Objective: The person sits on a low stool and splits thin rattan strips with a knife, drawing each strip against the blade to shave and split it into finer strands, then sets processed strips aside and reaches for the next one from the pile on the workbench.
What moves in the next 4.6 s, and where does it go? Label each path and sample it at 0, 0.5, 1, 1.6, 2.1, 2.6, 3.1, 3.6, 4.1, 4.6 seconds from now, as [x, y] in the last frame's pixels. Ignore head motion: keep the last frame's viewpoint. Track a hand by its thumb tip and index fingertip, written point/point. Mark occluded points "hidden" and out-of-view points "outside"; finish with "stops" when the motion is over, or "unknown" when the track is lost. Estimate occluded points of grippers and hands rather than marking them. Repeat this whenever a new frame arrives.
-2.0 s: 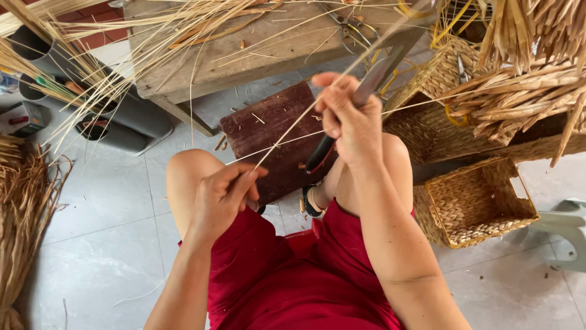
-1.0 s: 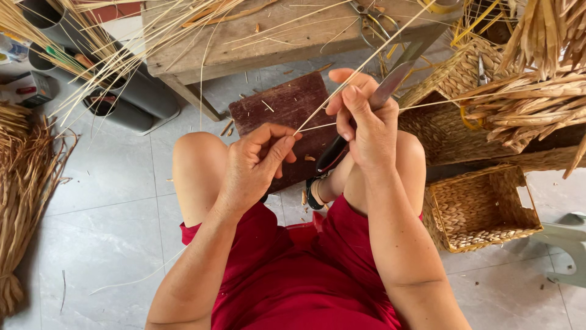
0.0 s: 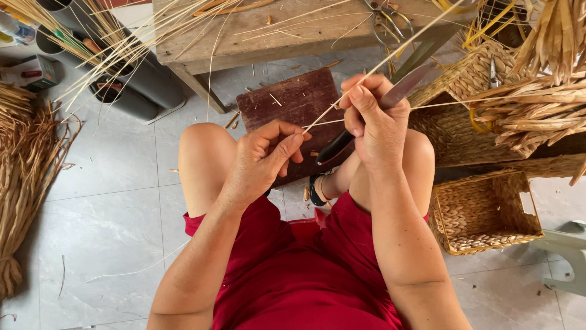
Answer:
black-handled knife: [374, 113] [359, 120] [362, 118] [363, 116] [349, 123] [363, 117] [348, 128] [297, 142] [271, 191] [335, 140]
thin pale rattan strip: [306, 130] [303, 127] [301, 128] [301, 130] [300, 126] [300, 132] [289, 117] [272, 113] [306, 103] [345, 91]
left hand: [299, 136]/[305, 136] [295, 133]/[304, 134] [293, 135]/[301, 135] [294, 137]/[301, 137] [294, 131]/[302, 132] [294, 138]/[301, 137] [285, 124]/[293, 123] [270, 68]/[282, 76] unknown
right hand: [358, 85]/[350, 87] [341, 96]/[334, 102] [339, 96]/[334, 101] [341, 92]/[337, 96] [327, 108]/[323, 113] [346, 92]/[343, 90] [317, 118]/[317, 121] [267, 151]/[272, 147] [261, 214]/[258, 213] [306, 124]/[306, 130]

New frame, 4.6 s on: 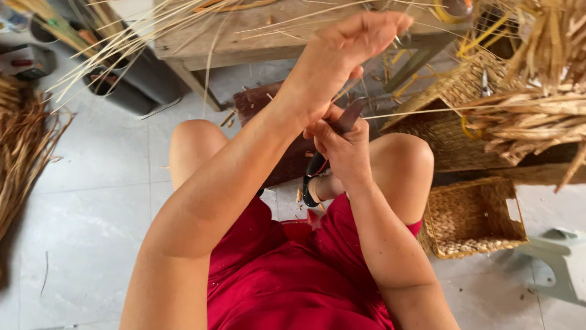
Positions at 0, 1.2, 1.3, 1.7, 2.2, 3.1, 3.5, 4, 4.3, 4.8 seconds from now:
black-handled knife: [335, 138] [463, 154] [473, 156] [355, 143] [363, 153] [354, 161] [308, 178] [331, 161] [358, 154] [396, 134]
thin pale rattan strip: [348, 90] [369, 69] [369, 68] [367, 112] [357, 126] [345, 133] [369, 141] [387, 123] [355, 123] [324, 118]
thin pale rattan strip: [421, 112] [421, 112] [421, 112] [421, 112] [421, 112] [421, 112] [421, 112] [421, 112] [333, 117] [322, 126]
left hand: [388, 29]/[402, 14] [241, 114]/[241, 117] [266, 113]/[269, 117] [291, 153]/[298, 153] [244, 221]/[242, 217] [52, 215]/[24, 200] [250, 169]/[249, 150] [247, 160]/[251, 144] [222, 152]/[226, 153] [175, 155]/[179, 149]

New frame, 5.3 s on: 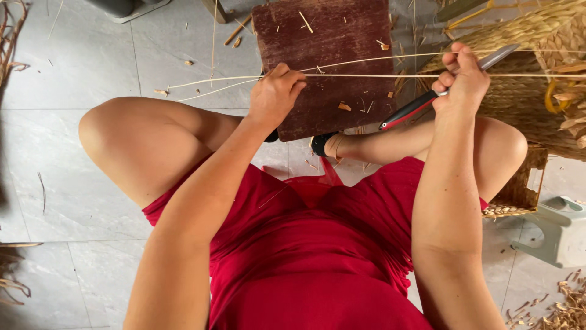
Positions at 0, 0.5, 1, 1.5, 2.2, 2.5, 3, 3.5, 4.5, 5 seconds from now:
black-handled knife: [449, 86] [448, 97] [438, 94] [434, 89] [439, 89] [441, 101] [435, 110] [356, 139] outside outside
thin pale rattan strip: [385, 58] [396, 60] [396, 69] [399, 69] [397, 61] [374, 82] stops
thin pale rattan strip: [214, 32] [214, 32] [214, 32] [214, 32] [214, 32] [214, 32] outside [284, 27] [400, 267] [499, 301]
thin pale rattan strip: [385, 76] [395, 75] [395, 65] [399, 61] [396, 68] [407, 82] [381, 85] stops
left hand: [307, 81]/[304, 77] [321, 65]/[315, 67] [306, 50]/[300, 56] [301, 58]/[296, 60] [300, 66]/[298, 54] outside [195, 53]/[204, 53] [154, 197]/[168, 189] [165, 232]/[178, 231] [210, 233]/[223, 233]
right hand: [469, 40]/[457, 42] [471, 52]/[460, 55] [452, 50]/[443, 53] [446, 45]/[438, 48] [457, 44]/[452, 43] [452, 60]/[453, 58] [456, 70]/[474, 63] [354, 99]/[344, 90] outside outside

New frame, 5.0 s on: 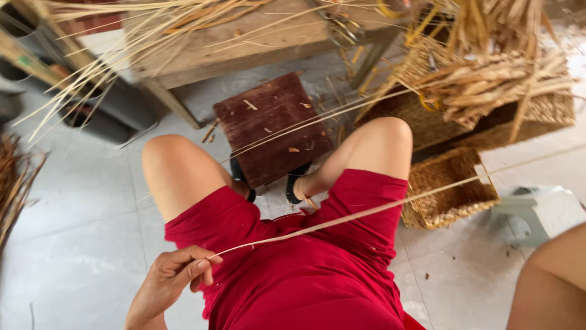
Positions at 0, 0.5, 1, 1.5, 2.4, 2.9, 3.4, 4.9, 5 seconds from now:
black-handled knife: [499, 147] [528, 135] [326, 206] [293, 212] [341, 187] [298, 215] [300, 216] [301, 218] [311, 208]
thin pale rattan strip: [412, 198] [337, 98] [303, 112] [306, 145] [327, 147] [316, 154] [305, 160] stops
left hand: [204, 260]/[216, 260] [220, 223]/[230, 221] [223, 193]/[228, 190] [222, 216]/[225, 211] [112, 277]/[115, 270] [176, 242]/[176, 220] [263, 202]/[269, 196] [259, 200]/[262, 189] [247, 201]/[252, 193]
right hand: outside [511, 42]/[504, 53] [318, 187]/[304, 185] [279, 193]/[274, 165] [337, 161]/[330, 138] [286, 196]/[278, 175] [289, 199]/[279, 178] [290, 199]/[283, 173] [301, 188]/[295, 162]

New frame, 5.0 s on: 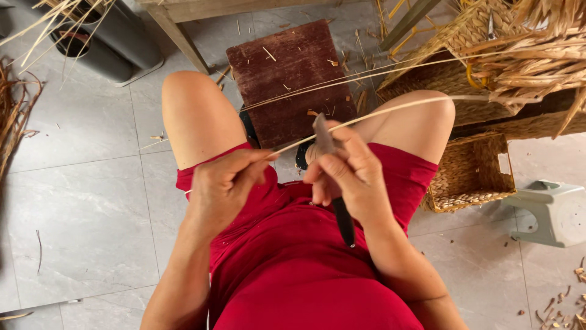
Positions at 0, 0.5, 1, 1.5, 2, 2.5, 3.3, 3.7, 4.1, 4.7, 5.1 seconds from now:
black-handled knife: [334, 180] [327, 182] [323, 184] [332, 177] [454, 151] [336, 183] [422, 154] [332, 175] [361, 162] [384, 159] [401, 156]
thin pale rattan strip: [343, 126] [353, 117] [338, 119] [340, 110] [339, 104] [341, 105] [338, 103] [331, 131] [342, 128] [333, 134] [305, 147]
left hand: [264, 163]/[270, 155] [274, 169]/[276, 150] [285, 157]/[291, 150] [281, 156]/[288, 151] [266, 160]/[274, 157] [267, 163]/[274, 159] [254, 163]/[262, 160] [256, 170]/[258, 163] [228, 174]/[227, 159] [215, 174]/[219, 167] [191, 187]/[194, 175]
right hand: [326, 156]/[323, 125] [320, 158]/[314, 128] [313, 166]/[307, 130] [335, 161]/[340, 116] [473, 126]/[511, 100] [343, 158]/[334, 107] [456, 122]/[481, 97] [330, 149]/[325, 124] [365, 130]/[356, 116] [392, 127]/[384, 112] [411, 126]/[402, 110]

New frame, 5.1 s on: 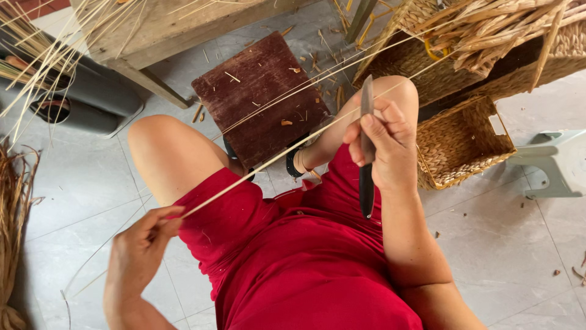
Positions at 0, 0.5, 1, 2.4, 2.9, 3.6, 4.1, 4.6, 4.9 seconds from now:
black-handled knife: [367, 147] [352, 154] [388, 138] [392, 138] [317, 175] [313, 181] [344, 160] [411, 129] [347, 171]
thin pale rattan strip: [275, 159] [260, 169] [242, 181] [260, 136] [286, 139] [288, 152] [289, 153] [278, 143] [274, 136]
left hand: [178, 221]/[180, 209] [201, 213]/[204, 206] [185, 221]/[188, 214] [209, 186]/[215, 185] [233, 188]/[233, 181] [247, 193]/[258, 200] [239, 198]/[251, 200] [222, 201]/[234, 204] [224, 196]/[235, 199]
right hand: [368, 115]/[357, 102] [349, 124]/[337, 112] [398, 102]/[393, 88] [399, 104]/[395, 93] [302, 158]/[289, 134] [300, 166]/[287, 139] [338, 136]/[329, 112] [417, 100]/[420, 76] [340, 155]/[341, 113]

